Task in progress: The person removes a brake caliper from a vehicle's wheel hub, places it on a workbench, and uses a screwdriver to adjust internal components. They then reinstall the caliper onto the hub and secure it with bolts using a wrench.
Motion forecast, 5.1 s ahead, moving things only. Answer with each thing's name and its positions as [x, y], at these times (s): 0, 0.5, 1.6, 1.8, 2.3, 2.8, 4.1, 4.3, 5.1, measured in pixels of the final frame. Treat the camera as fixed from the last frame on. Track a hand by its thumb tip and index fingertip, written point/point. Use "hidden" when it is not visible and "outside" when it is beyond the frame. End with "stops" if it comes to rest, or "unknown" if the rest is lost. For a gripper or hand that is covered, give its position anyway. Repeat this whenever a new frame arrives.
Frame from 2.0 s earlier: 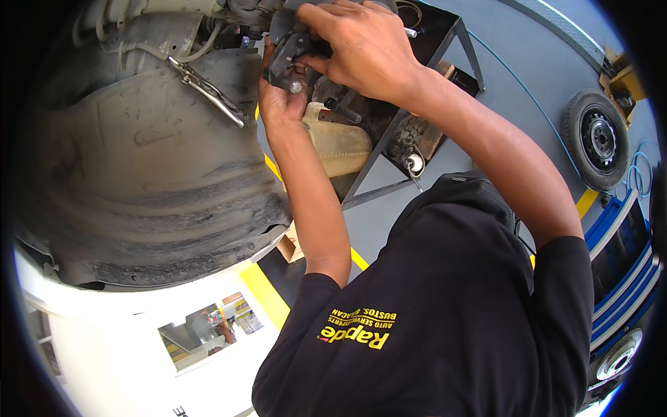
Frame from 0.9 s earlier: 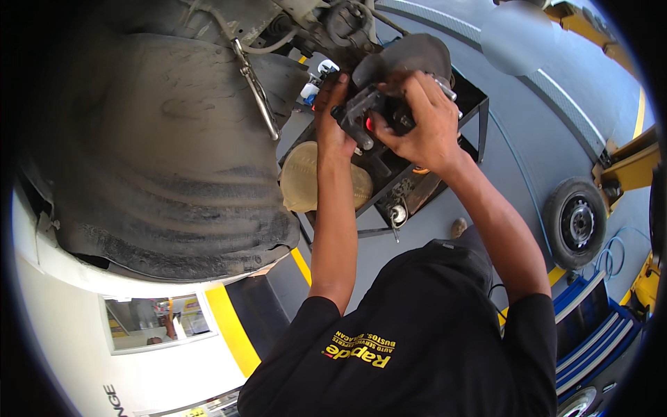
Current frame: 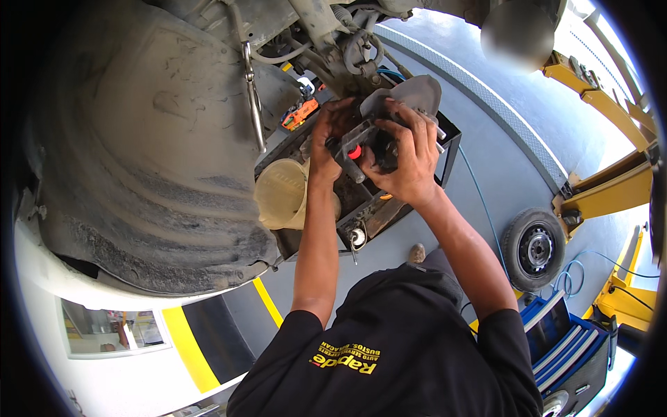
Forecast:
dark metal brake caliper bracket: [351, 146] [348, 150] [331, 165] [329, 166] [331, 161] [342, 162] [363, 130] [365, 131] [355, 131]
left hand: [360, 131]/[350, 100] [364, 135]/[348, 105] [368, 130]/[354, 102] [364, 127]/[356, 103] [374, 126]/[357, 103] [380, 140]/[326, 93] [353, 97]/[361, 97] [352, 101]/[358, 97] [348, 92]/[360, 98]
right hand: [372, 146]/[382, 118] [374, 147]/[382, 128] [383, 109]/[374, 96] [384, 106]/[375, 97] [379, 98]/[368, 85] [389, 151]/[375, 126] [377, 141]/[385, 111] [377, 140]/[385, 112] [372, 139]/[388, 106]

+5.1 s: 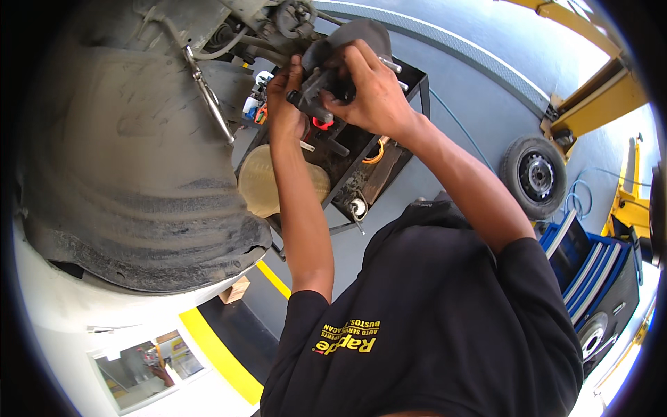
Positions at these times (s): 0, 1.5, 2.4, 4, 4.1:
dark metal brake caliper bracket: [312, 94] [278, 86] [274, 99] [327, 107] [333, 112]
silver box-end wrench: hidden [564, 393] [540, 389] [259, 60] [253, 73]
left hand: [294, 60]/[309, 63] [300, 68]/[286, 69] [304, 70]/[287, 77] [357, 91]/[311, 80] [358, 91]/[312, 80]
right hand: [329, 96]/[334, 58] [548, 153]/[554, 134] [536, 383]/[535, 387] [255, 58]/[271, 46] [252, 82]/[260, 66]

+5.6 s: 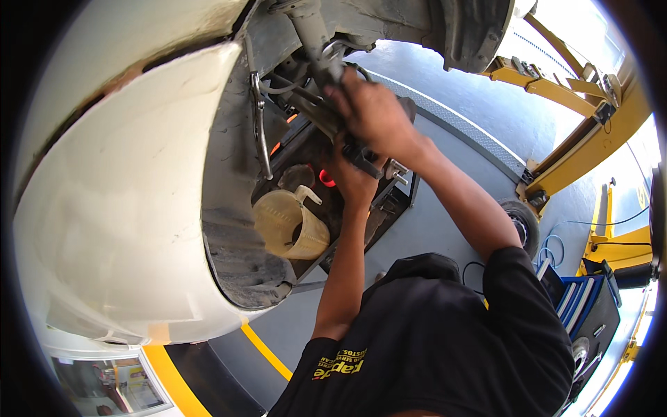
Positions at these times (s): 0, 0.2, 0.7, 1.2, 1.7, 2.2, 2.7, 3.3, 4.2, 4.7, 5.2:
silver box-end wrench: [333, 92] [313, 151] [370, 65] [342, 82] [314, 121] [366, 65] [303, 155] [338, 83] [308, 164] [315, 173] [373, 68]
right hand: [335, 87]/[350, 86] [308, 150]/[318, 133] [357, 56]/[369, 65] [326, 92]/[344, 92] [314, 126]/[325, 113] [351, 57]/[364, 70] [309, 153]/[311, 136] [331, 98]/[342, 94] [313, 157]/[323, 144] [317, 172]/[318, 157] [359, 58]/[370, 70]

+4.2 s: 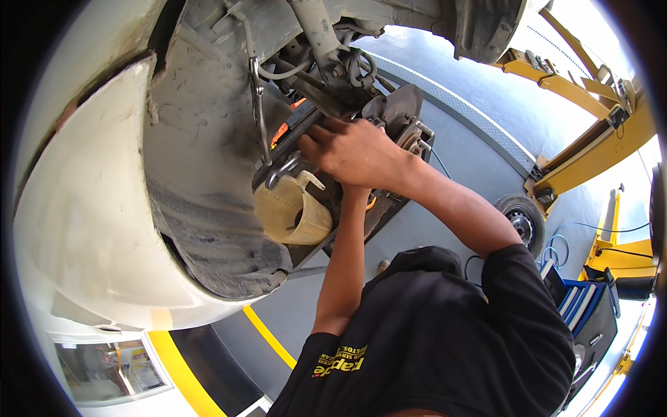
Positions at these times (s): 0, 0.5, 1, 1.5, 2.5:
silver box-end wrench: [308, 155] [315, 164] [379, 60] [301, 145] [345, 76]
right hand: [314, 148]/[324, 136] [317, 163]/[319, 148] [364, 49]/[376, 62] [315, 146]/[315, 129] [327, 87]/[350, 87]

